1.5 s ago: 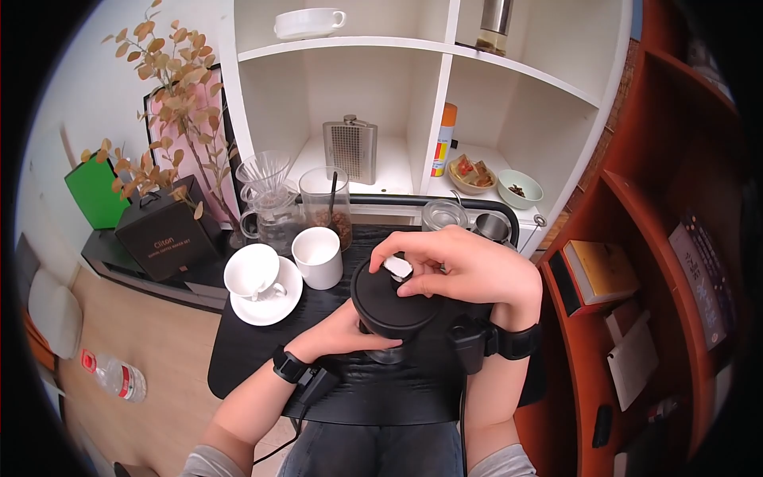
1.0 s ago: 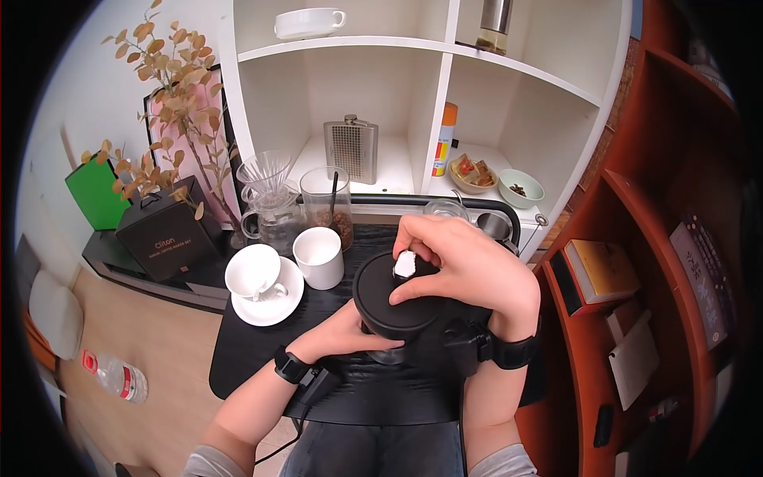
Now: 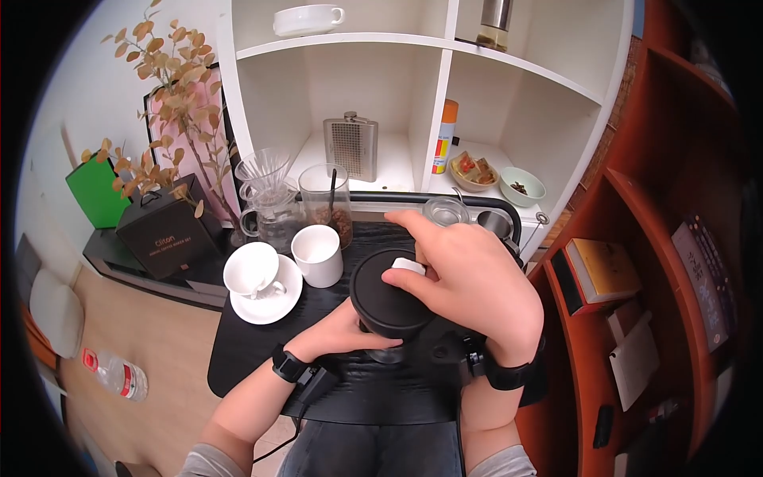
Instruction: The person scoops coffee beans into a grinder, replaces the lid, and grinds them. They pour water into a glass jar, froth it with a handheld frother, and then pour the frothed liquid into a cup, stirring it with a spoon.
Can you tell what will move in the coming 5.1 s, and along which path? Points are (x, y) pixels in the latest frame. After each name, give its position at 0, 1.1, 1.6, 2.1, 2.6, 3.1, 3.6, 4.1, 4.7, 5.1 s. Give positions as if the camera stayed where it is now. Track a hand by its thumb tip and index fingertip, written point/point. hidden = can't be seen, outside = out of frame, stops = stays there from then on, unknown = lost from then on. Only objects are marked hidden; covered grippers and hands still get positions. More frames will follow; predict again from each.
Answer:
left hand: (397, 344)/(404, 290) (399, 344)/(407, 297) (401, 340)/(407, 301) (402, 340)/(407, 306) (401, 339)/(406, 304) stops
right hand: (391, 277)/(398, 229) (413, 291)/(387, 256) (388, 287)/(403, 265) (389, 242)/(398, 232) (378, 252)/(395, 247) (398, 285)/(402, 258) (386, 273)/(445, 261) (392, 250)/(430, 261) (424, 299)/(382, 263) (423, 289)/(388, 265)

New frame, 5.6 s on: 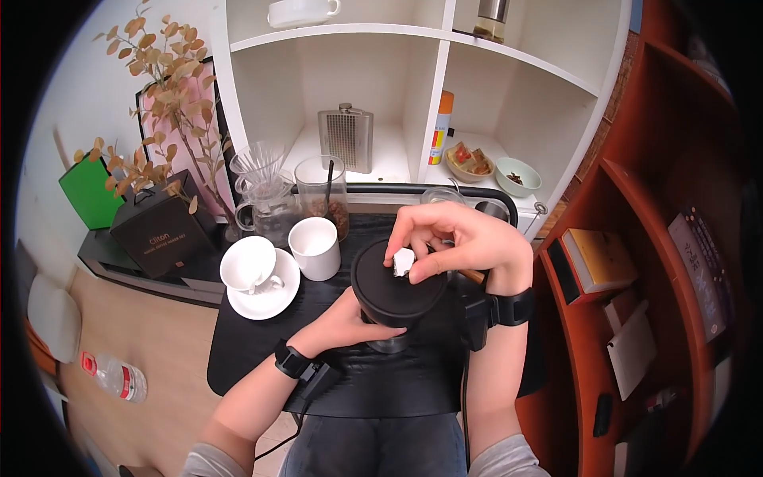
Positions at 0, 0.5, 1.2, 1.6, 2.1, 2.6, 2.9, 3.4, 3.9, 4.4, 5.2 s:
right hand: (410, 283)/(392, 258) (395, 277)/(401, 254) (384, 262)/(365, 232) (386, 235)/(389, 219) (413, 276)/(392, 232) (405, 276)/(389, 243) (399, 276)/(419, 242) (381, 270)/(440, 251) (397, 241)/(426, 232) (388, 257)/(387, 222) (420, 270)/(391, 239)

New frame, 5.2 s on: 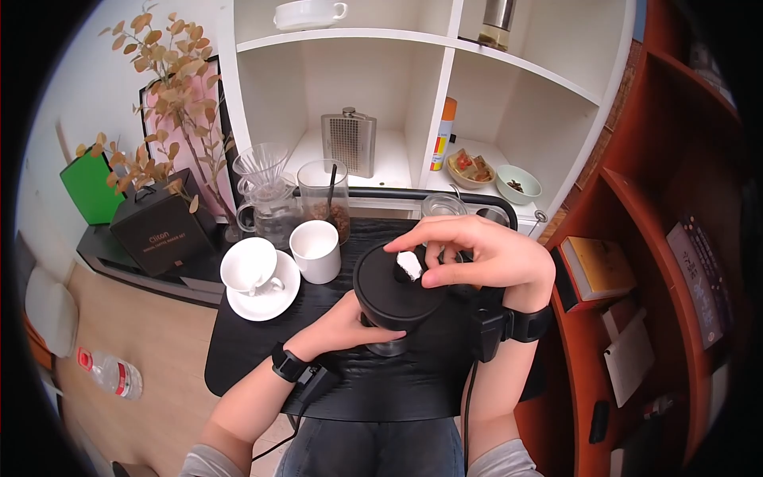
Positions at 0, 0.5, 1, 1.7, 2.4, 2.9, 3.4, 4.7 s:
right hand: (423, 276)/(394, 244) (424, 283)/(385, 255) (418, 281)/(385, 261) (384, 284)/(399, 260) (391, 234)/(397, 233) (415, 245)/(421, 240) (411, 277)/(396, 249) (435, 292)/(401, 251)

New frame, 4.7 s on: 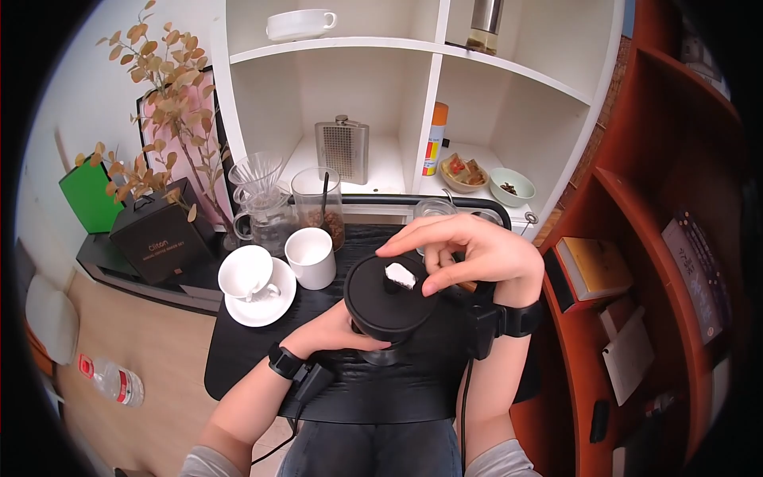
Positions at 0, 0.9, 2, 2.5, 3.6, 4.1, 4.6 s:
black manual coffee grinder: (386, 305) (387, 304) (377, 292) (379, 290) (382, 298) (385, 307) (385, 306)
left hand: (388, 345)/(395, 298) (390, 348)/(396, 295) (392, 326)/(391, 297) (390, 327)/(391, 295) (386, 339)/(389, 293) (384, 349)/(392, 298) (385, 349)/(394, 309)
right hand: (422, 295)/(388, 255) (392, 308)/(388, 276) (359, 241)/(370, 228) (380, 270)/(371, 244) (387, 280)/(377, 258) (416, 290)/(372, 262) (411, 294)/(363, 261)

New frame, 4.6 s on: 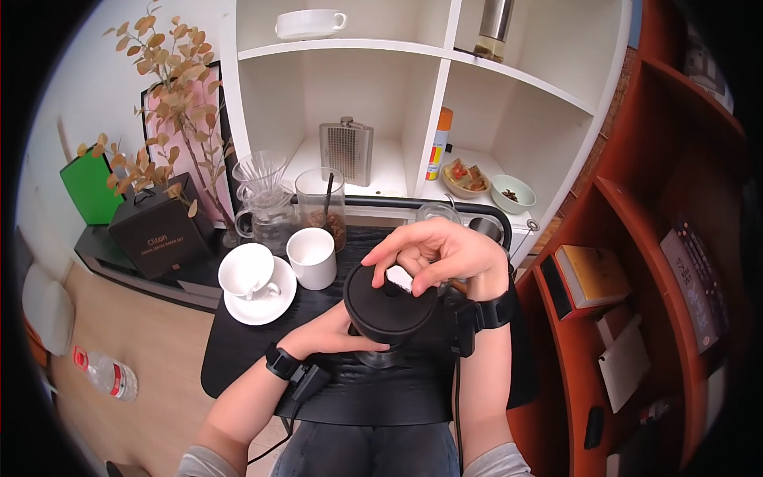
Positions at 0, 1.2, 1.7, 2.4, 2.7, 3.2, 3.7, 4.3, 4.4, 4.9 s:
black manual coffee grinder: (386, 308) (386, 309) (388, 306) (402, 306) (396, 306) (391, 313) (393, 307) (400, 306) (400, 305) (392, 307)
left hand: (385, 351)/(395, 312) (387, 352)/(397, 298) (381, 354)/(389, 292) (366, 300)/(354, 254) (392, 303)/(378, 258) (409, 284)/(365, 275) (403, 281)/(367, 278) (403, 281)/(371, 277) (402, 282)/(374, 274) (407, 274)/(376, 268)
right hand: (414, 297)/(368, 262) (370, 253)/(381, 229) (516, 203)/(396, 227) (544, 294)/(408, 216) (435, 324)/(403, 245) (404, 329)/(390, 249) (394, 334)/(391, 250) (385, 331)/(405, 274) (387, 332)/(399, 272) (382, 349)/(407, 239)

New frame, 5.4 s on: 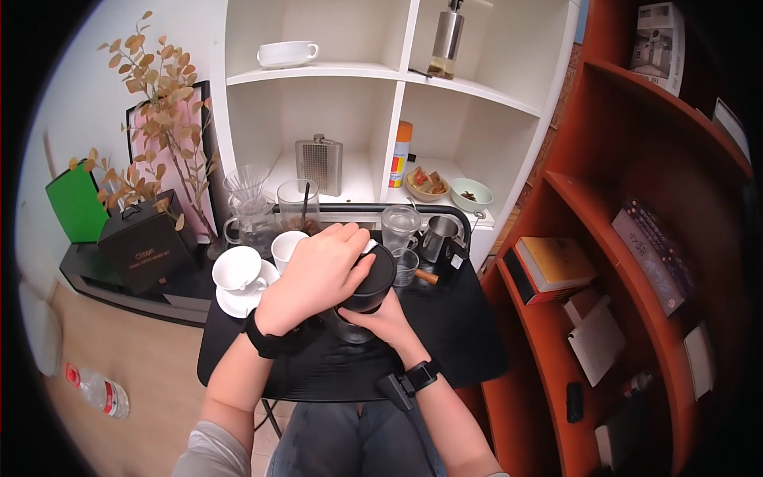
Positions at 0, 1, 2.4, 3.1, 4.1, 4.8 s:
left hand: (368, 258)/(354, 249) (387, 254)/(345, 254) (350, 236)/(355, 249) (368, 240)/(347, 250) (368, 250)/(361, 254) (375, 247)/(360, 241)

